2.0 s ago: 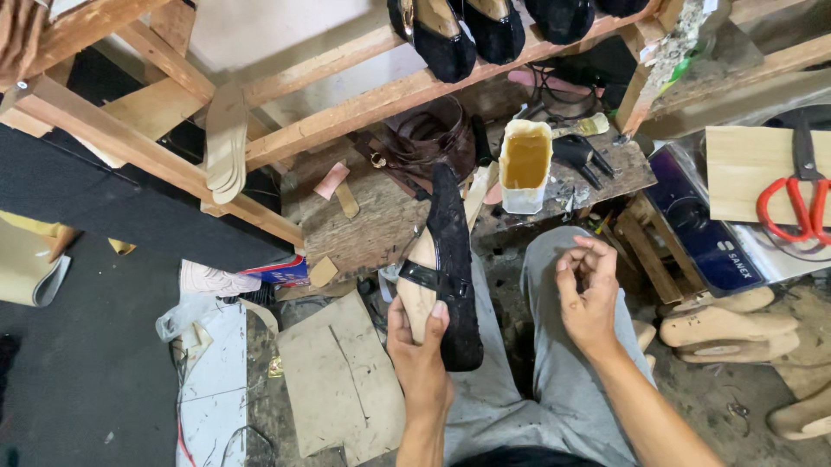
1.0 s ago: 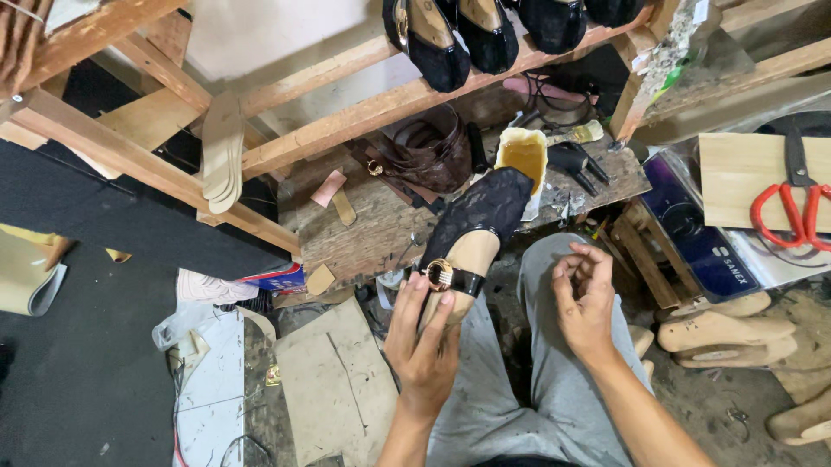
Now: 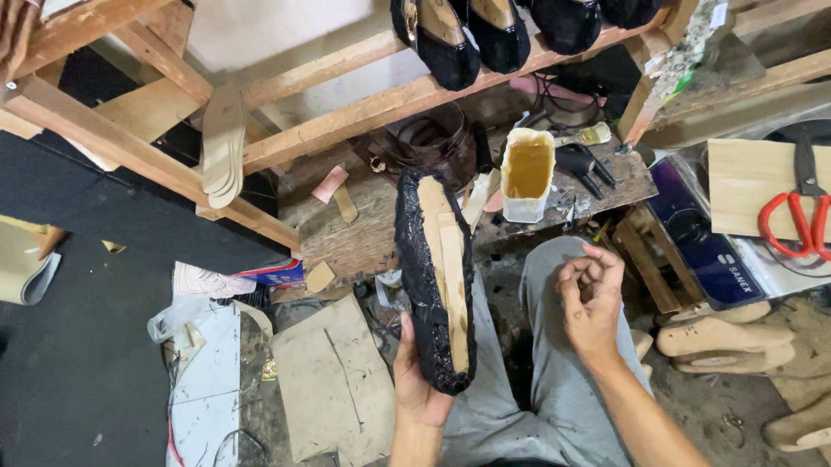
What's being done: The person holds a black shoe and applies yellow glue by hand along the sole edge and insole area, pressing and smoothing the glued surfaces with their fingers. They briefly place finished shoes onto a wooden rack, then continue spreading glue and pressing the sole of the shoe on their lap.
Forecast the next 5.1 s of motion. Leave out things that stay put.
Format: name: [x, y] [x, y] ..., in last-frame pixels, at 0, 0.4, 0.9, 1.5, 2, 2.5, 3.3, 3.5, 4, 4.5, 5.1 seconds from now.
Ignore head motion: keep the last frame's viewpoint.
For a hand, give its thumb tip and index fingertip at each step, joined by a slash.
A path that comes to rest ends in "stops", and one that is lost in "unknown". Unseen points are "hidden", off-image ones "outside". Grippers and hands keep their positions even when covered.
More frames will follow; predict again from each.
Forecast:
black buckled shoe on wooden last: [435, 280] [449, 283] [454, 291] [457, 288] [464, 281] [465, 282] [465, 285] [465, 285] [463, 281] [461, 286] [457, 285]
left hand: [402, 321]/[437, 300] [407, 329]/[447, 309] [421, 336]/[442, 313] [414, 331]/[440, 311] [415, 328]/[440, 318] [418, 331]/[448, 308] [447, 334]/[430, 298] [443, 330]/[436, 298] [419, 329]/[452, 309] stops

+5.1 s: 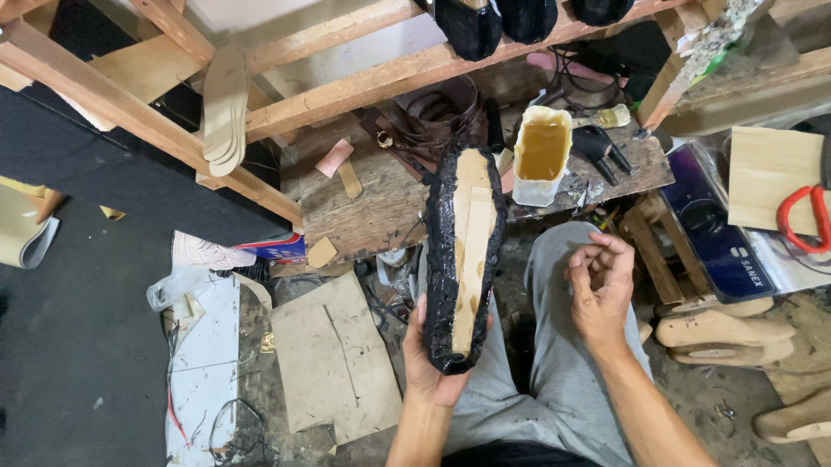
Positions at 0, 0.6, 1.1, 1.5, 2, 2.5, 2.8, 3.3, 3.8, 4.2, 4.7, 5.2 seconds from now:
black buckled shoe on wooden last: [464, 257] [458, 258] [463, 255] [451, 283] [447, 292] [463, 302] [458, 298] [437, 285] [460, 276] [476, 295] [467, 300] [450, 279]
left hand: [417, 300]/[455, 279] [432, 304]/[439, 275] [420, 302]/[458, 279] [400, 332]/[425, 300] [401, 328]/[431, 304] [417, 331]/[453, 316] [415, 333]/[449, 318] [396, 320]/[432, 293] [420, 307]/[446, 292] [427, 332]/[461, 310] [425, 333]/[458, 316] [409, 315]/[447, 294]
right hand: [576, 257]/[595, 238] [575, 258]/[595, 239] [575, 257]/[593, 238] [548, 192]/[567, 143] [517, 180]/[519, 186] [511, 290]/[468, 256] [474, 314]/[463, 261] [510, 170]/[527, 152] [490, 342]/[454, 315] [524, 294]/[488, 256] [515, 337]/[487, 300] [599, 323]/[556, 272]

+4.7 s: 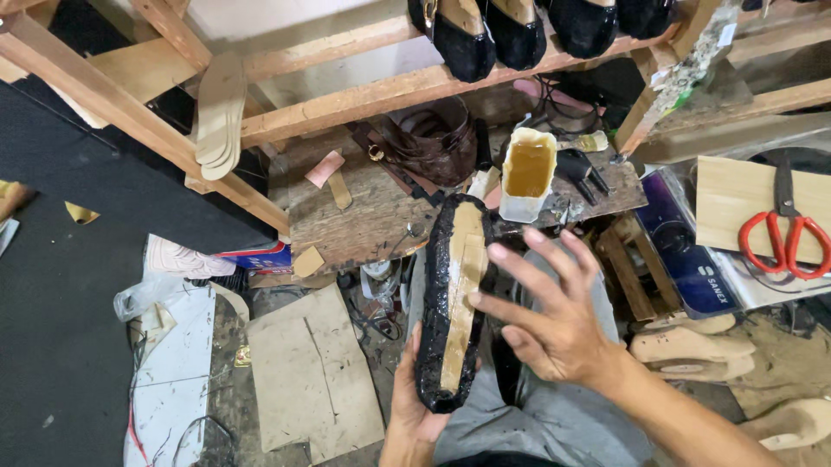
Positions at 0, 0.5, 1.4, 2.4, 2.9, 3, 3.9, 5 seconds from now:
black buckled shoe on wooden last: [453, 302] [439, 282] outside outside outside outside outside outside
left hand: [413, 333]/[445, 318] [398, 315]/[435, 296] outside outside outside outside outside outside
right hand: [501, 330]/[476, 297] [576, 316]/[538, 272] [574, 252]/[584, 224] [574, 240]/[581, 214] [563, 222]/[577, 197] [555, 222]/[572, 190] [563, 208]/[582, 170] outside

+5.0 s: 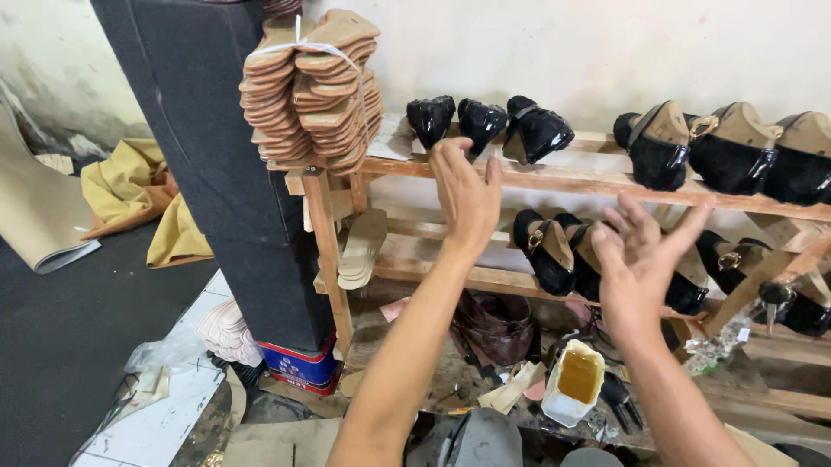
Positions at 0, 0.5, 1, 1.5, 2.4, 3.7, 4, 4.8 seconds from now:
left hand: [497, 159]/[471, 144] [494, 143]/[469, 140] [494, 140]/[470, 142] [500, 144]/[470, 139] [503, 155]/[472, 145] [505, 147]/[477, 159] [509, 150]/[478, 156] [503, 153]/[476, 143]
right hand: [600, 232]/[708, 207] [525, 145]/[639, 118] [521, 151]/[620, 108] [516, 152]/[618, 107] [518, 155]/[625, 116] [520, 160]/[608, 88] [519, 161]/[615, 99] [529, 153]/[637, 119]

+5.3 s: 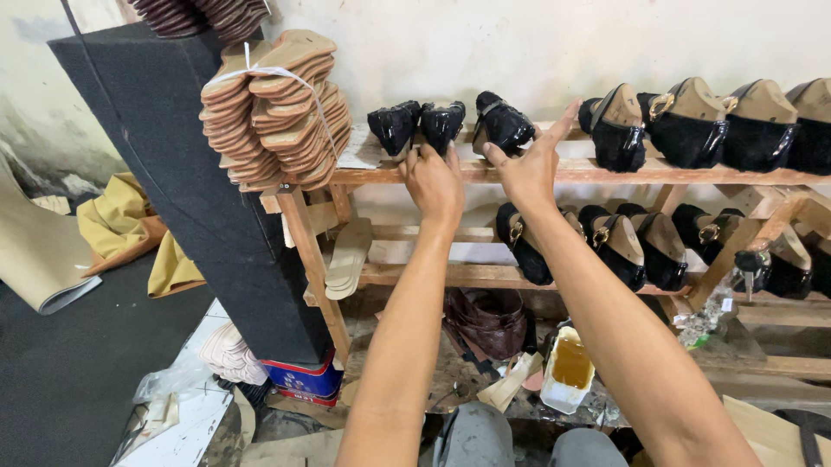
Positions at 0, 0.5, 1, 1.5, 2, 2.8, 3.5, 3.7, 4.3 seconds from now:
black buckled shoe on wooden last: [504, 125] [491, 123] [488, 123] [493, 122] [486, 122] [485, 122] [502, 121] [506, 121] [493, 123]
right hand: [486, 148]/[586, 100] [482, 149]/[565, 79] [476, 150]/[554, 85] [478, 154]/[559, 88] [472, 153]/[543, 84] [473, 154]/[549, 84] [485, 142]/[580, 93] [488, 140]/[585, 102] [474, 144]/[566, 92]

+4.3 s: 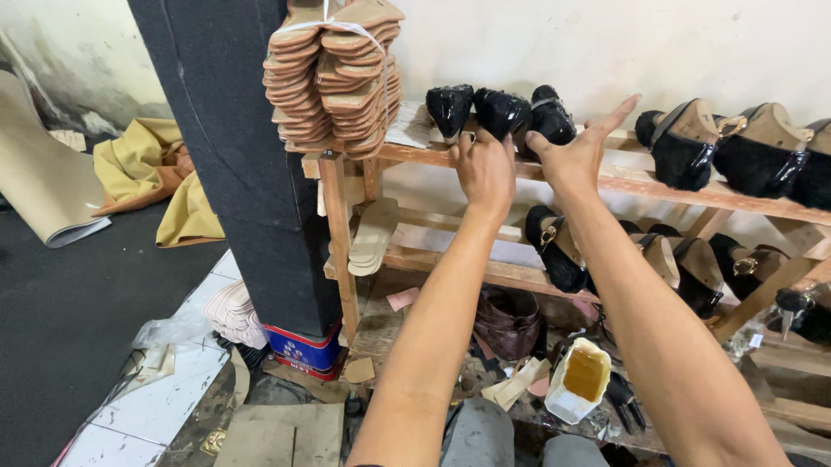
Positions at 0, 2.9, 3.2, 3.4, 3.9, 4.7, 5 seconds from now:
black buckled shoe on wooden last: [679, 144] [679, 144] [679, 144] [679, 144] [691, 139] [656, 318] [560, 462]

